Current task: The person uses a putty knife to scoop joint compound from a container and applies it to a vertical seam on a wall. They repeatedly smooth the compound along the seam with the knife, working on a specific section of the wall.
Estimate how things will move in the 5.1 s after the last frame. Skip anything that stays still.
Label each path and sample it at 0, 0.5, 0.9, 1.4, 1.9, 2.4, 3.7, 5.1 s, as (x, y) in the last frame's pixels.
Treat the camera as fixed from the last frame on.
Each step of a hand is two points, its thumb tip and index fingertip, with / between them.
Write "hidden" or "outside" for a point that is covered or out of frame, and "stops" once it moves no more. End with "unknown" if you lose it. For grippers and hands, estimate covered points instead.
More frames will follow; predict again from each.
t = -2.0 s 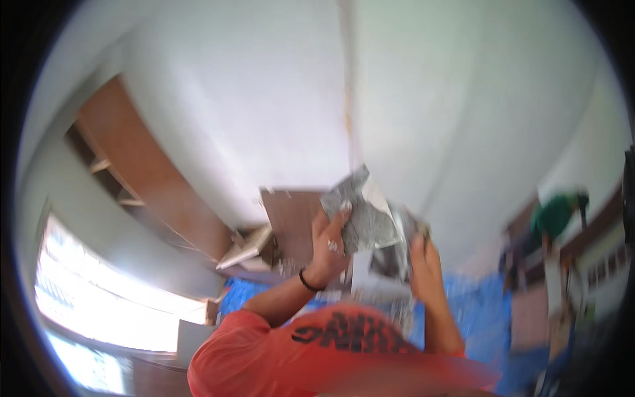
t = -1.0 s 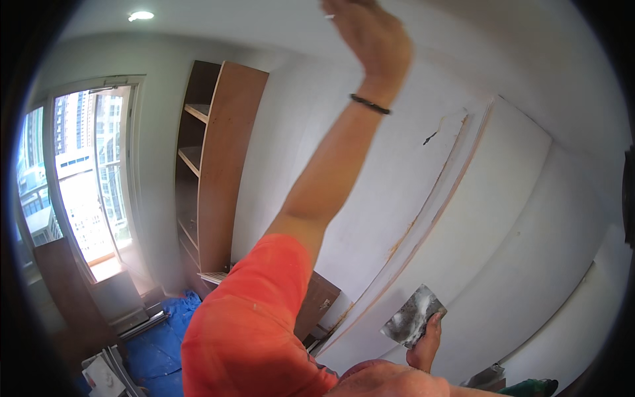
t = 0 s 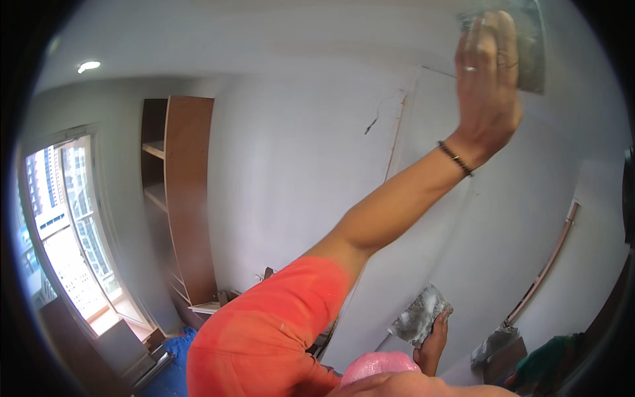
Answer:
flat metal putty blade: (508, 45) outside (197, 10) (221, 27) (262, 29) (317, 38) (196, 34) (330, 290)
shiny metal putty blade: (421, 317) (423, 315) (424, 319) (425, 311) (431, 315) (428, 313) (427, 307) (359, 297)
left hand: (483, 50)/(504, 23) outside/(170, 1) (475, 11)/outside (244, 26)/(217, 24) outside (335, 42)/(307, 23) (217, 35)/(186, 37) (308, 310)/(333, 298)
right hand: (448, 311)/(435, 302) (449, 307)/(434, 298) (449, 315)/(437, 306) (450, 303)/(438, 296) (454, 309)/(443, 303) (453, 302)/(441, 299) (450, 298)/(437, 294) (368, 288)/(356, 285)

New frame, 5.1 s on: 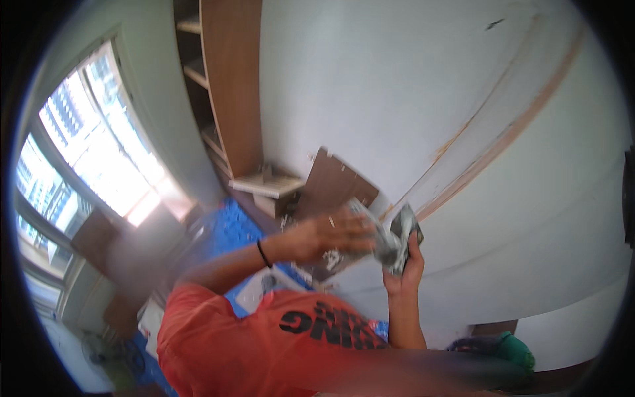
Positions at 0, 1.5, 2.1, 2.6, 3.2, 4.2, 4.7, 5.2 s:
flat metal putty blade: (369, 226) (156, 272) (155, 313) outside (145, 341) (139, 322) (139, 323) (137, 328)
shiny metal putty blade: (401, 239) (262, 193) (238, 240) (179, 276) (178, 295) (166, 332) stops
left hand: (332, 242)/(370, 241) (152, 275)/(151, 273) (155, 323)/(150, 316) outside (147, 346)/(143, 339) (142, 327)/(140, 320) (141, 328)/(140, 322) (138, 332)/(139, 327)
right hand: (416, 233)/(403, 221) (264, 183)/(261, 184) (240, 240)/(237, 234) (180, 273)/(177, 273) (176, 289)/(175, 288) (163, 326)/(167, 326) stops

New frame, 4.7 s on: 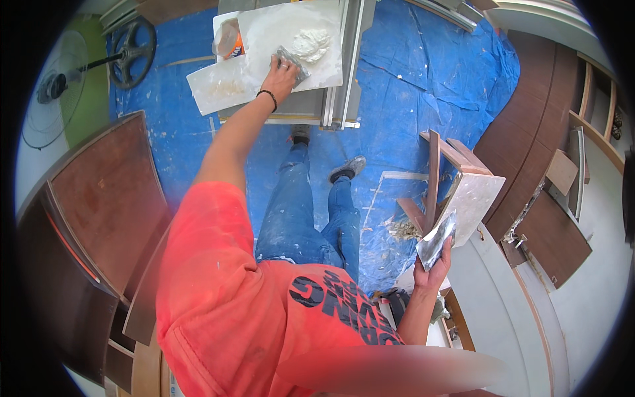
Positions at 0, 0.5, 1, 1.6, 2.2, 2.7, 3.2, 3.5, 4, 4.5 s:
flat metal putty blade: (292, 66) (278, 74) (268, 98) (275, 104) (278, 75) (287, 64) (282, 63) (261, 74) (252, 88) (402, 272)
shiny metal putty blade: (436, 239) (430, 242) (355, 114) (322, 92) (415, 128) (416, 139) (416, 144) (413, 142) (392, 123) (463, 208)
left hand: (287, 79)/(295, 67) (275, 83)/(285, 74) (258, 113)/(271, 93) (270, 121)/(279, 98) (273, 88)/(288, 76) (277, 76)/(296, 64) (275, 74)/(290, 62) (258, 84)/(269, 73) (247, 111)/(246, 86) (380, 279)/(418, 292)
right hand: (450, 238)/(443, 226) (445, 238)/(438, 225) (372, 109)/(363, 100) (347, 75)/(324, 66) (440, 127)/(425, 110) (440, 138)/(427, 122) (438, 144)/(425, 127) (438, 143)/(424, 127) (422, 119)/(400, 100) (491, 208)/(468, 177)

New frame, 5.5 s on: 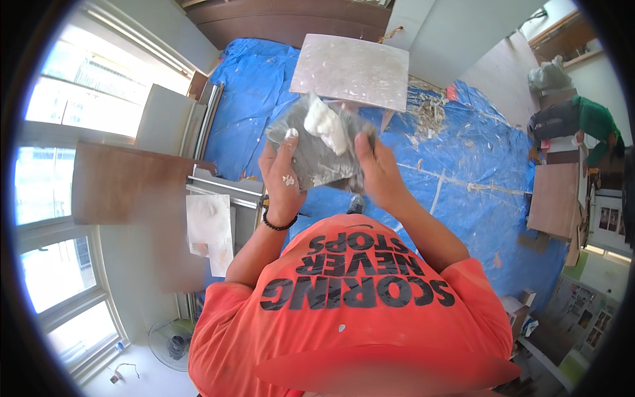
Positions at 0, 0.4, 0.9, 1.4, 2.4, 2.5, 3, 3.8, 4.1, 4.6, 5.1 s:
flat metal putty blade: (313, 145) (411, 172) (341, 106) (292, 124) (316, 4) outside outside hidden hidden hidden hidden
shiny metal putty blade: (355, 149) (429, 138) (423, 147) (400, 111) (433, 60) (449, 51) (437, 2) hidden hidden hidden hidden
left hand: (288, 137)/(294, 122) (400, 205)/(420, 191) (329, 113)/(336, 100) (277, 127)/(281, 117) (304, 1)/outside outside outside unknown
right hand: (362, 132)/(348, 113) (445, 143)/(418, 128) (445, 138)/(425, 126) (428, 103)/(409, 92) (453, 58)/(441, 49) (468, 48)/(455, 40) outside unknown

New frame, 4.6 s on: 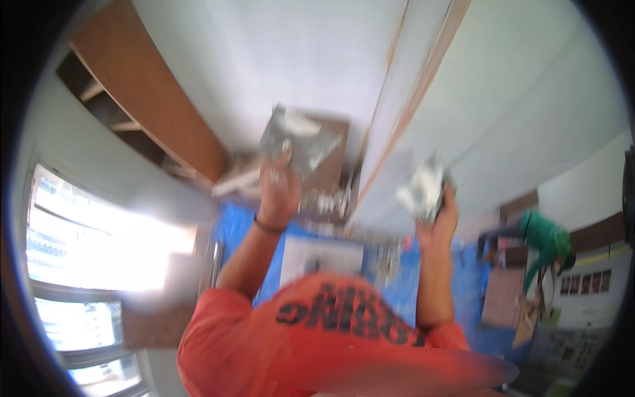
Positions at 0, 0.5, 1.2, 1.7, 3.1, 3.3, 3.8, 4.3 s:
shiny metal putty blade: (424, 189) (443, 195) (459, 195) (470, 207) (476, 232) (481, 223) (475, 223) (479, 228)
right hand: (448, 184)/(437, 171) (463, 195)/(452, 183) (480, 196)/(468, 185) (489, 211)/(479, 198) (493, 238)/(487, 225) (496, 229)/(490, 217) (493, 231)/(487, 218) (495, 238)/(489, 225)

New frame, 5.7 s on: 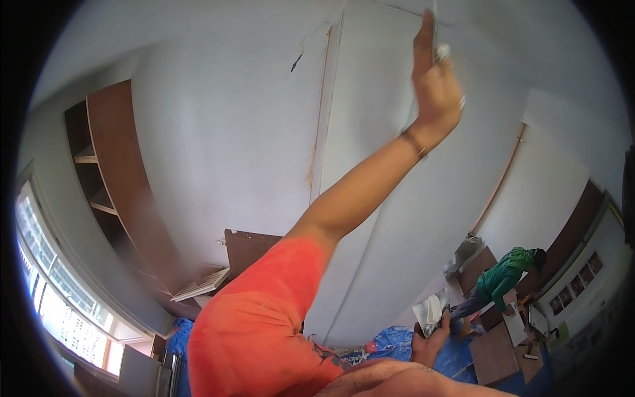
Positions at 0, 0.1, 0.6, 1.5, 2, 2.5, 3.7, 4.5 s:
flat metal putty blade: (437, 35) (407, 106) (322, 301) (305, 303) (285, 287) (297, 284) hidden hidden
shiny metal putty blade: (431, 313) (433, 314) (371, 283) (321, 284) (329, 287) (339, 283) (401, 287) (410, 297)
left hand: (437, 53)/(436, 56) (404, 127)/(410, 142) (307, 300)/(311, 291) (294, 318)/(306, 312) (272, 290)/(286, 284) (285, 288)/(302, 283) (197, 6)/(169, 5) outside
right hand: (449, 312)/(441, 303) (450, 309)/(442, 299) (392, 278)/(377, 269) (333, 286)/(315, 281) (339, 281)/(331, 276) (354, 275)/(350, 271) (412, 282)/(403, 277) (421, 293)/(413, 286)

